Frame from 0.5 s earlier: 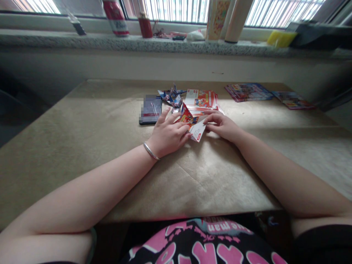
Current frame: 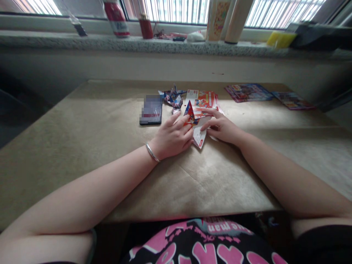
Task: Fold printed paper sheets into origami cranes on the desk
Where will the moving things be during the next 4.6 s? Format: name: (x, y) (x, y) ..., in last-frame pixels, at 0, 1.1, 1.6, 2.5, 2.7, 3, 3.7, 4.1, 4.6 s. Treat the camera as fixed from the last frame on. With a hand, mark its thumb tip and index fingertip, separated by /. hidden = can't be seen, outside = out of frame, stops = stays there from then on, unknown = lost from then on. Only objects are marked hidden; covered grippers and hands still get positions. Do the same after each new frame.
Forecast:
left hand: (194, 139)/(195, 132) (193, 140)/(187, 139) (195, 144)/(193, 137) (196, 148)/(191, 138) (197, 149)/(192, 137) (197, 149)/(192, 137) (198, 150)/(195, 136) (193, 147)/(192, 141) (190, 144)/(199, 117)
right hand: (205, 131)/(201, 132) (203, 131)/(202, 133) (201, 132)/(200, 133) (200, 132)/(200, 131) (197, 132)/(198, 131) (199, 128)/(197, 126) (199, 121)/(202, 115) (200, 117)/(203, 116) (201, 120)/(203, 118)

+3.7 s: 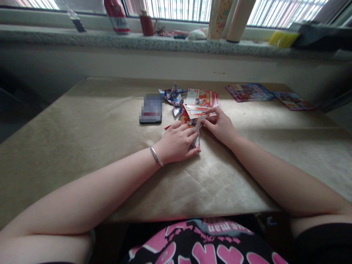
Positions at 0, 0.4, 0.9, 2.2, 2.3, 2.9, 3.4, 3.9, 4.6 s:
left hand: (200, 150)/(197, 136) (195, 147)/(194, 142) (191, 144)/(201, 117) (190, 136)/(196, 118) (190, 135)/(195, 118) (194, 130)/(192, 119) (194, 130)/(194, 119) (196, 128)/(192, 127) (195, 128)/(191, 131)
right hand: (201, 121)/(204, 115) (202, 117)/(205, 116) (203, 120)/(205, 118) (202, 131)/(199, 128) (202, 132)/(197, 127) (199, 128)/(196, 123) (200, 127)/(196, 124) (199, 128)/(198, 128) (198, 130)/(199, 131)

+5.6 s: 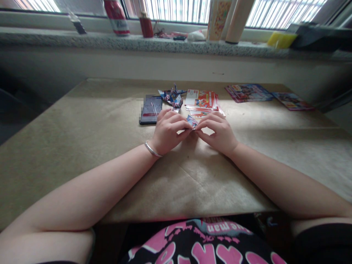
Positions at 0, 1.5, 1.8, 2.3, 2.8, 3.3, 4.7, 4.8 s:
partly folded printed paper sheet: (193, 124) (193, 123) (193, 123) (192, 123) (192, 123) (192, 122) (195, 116) (196, 116)
left hand: (193, 128)/(191, 129) (192, 130)/(188, 132) (193, 130)/(188, 132) (192, 130)/(187, 132) (193, 130)/(187, 132) (192, 130)/(187, 132) (184, 126)/(187, 126) (186, 129)/(189, 129)
right hand: (197, 130)/(197, 132) (197, 130)/(195, 131) (198, 129)/(197, 131) (199, 128)/(198, 130) (200, 127)/(199, 128) (201, 127)/(200, 128) (203, 117)/(206, 120) (203, 116)/(207, 119)

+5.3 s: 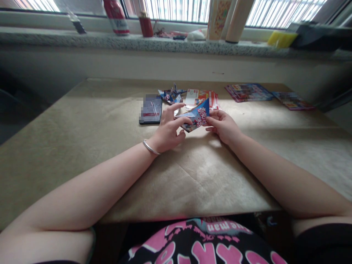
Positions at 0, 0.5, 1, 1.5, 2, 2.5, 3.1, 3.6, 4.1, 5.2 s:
partly folded printed paper sheet: (196, 117) (195, 115) (194, 117) (194, 120) (195, 121) (194, 122) (195, 123) stops
left hand: (183, 130)/(191, 124) (190, 125)/(182, 105) (186, 121)/(184, 119) (192, 127)/(191, 121) (192, 130)/(189, 130) (192, 129)/(191, 129) (191, 131)/(193, 128) (191, 128)/(193, 123) (193, 134)/(191, 130) (192, 122)/(190, 121)
right hand: (203, 118)/(209, 115) (204, 118)/(206, 114) (197, 127)/(199, 122) (194, 128)/(198, 125) (193, 131)/(194, 126) (195, 127)/(197, 126) (196, 130)/(195, 129) (195, 126)/(194, 122) (192, 133)/(192, 128) (193, 125)/(197, 122)

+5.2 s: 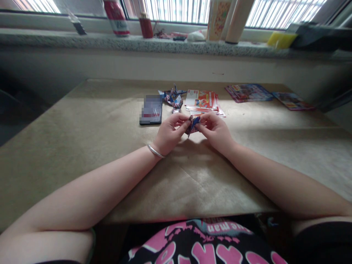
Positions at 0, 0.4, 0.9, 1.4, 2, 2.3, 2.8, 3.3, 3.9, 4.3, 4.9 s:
partly folded printed paper sheet: (193, 125) (193, 126) (194, 128) (193, 128) (194, 129) (194, 131) stops
left hand: (193, 123)/(190, 122) (193, 123)/(190, 123) (194, 124)/(192, 124) (194, 125)/(191, 125) (194, 126)/(194, 122) (195, 128)/(191, 118) (192, 129)/(193, 127) (192, 133)/(193, 127) (195, 138)/(196, 128) (194, 139)/(194, 126) (194, 141)/(194, 132)
right hand: (194, 126)/(198, 123) (194, 125)/(196, 125) (195, 124)/(197, 124) (195, 126)/(196, 125) (196, 124)/(197, 125) (193, 128)/(196, 120) (194, 132)/(195, 119) (194, 134)/(193, 130) (193, 136)/(192, 132) stops

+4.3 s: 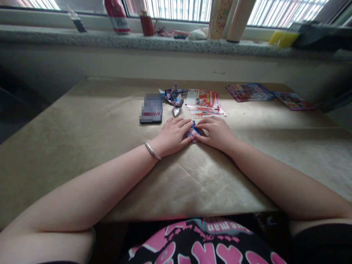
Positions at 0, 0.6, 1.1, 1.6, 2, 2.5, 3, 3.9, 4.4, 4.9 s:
left hand: (195, 138)/(195, 125) (195, 140)/(194, 131) (194, 145)/(195, 130) (194, 138)/(196, 129) (195, 139)/(194, 124) (195, 138)/(193, 122) (191, 132)/(192, 125) (191, 133)/(189, 133) (189, 132)/(190, 126) (190, 133)/(194, 132)
right hand: (193, 136)/(193, 130) (194, 137)/(194, 130) (194, 142)/(195, 129) (194, 136)/(195, 132) (194, 137)/(193, 125) (194, 137)/(192, 121) (195, 136)/(194, 118) (196, 133)/(197, 134) (196, 131)/(196, 123) (193, 138)/(194, 130)

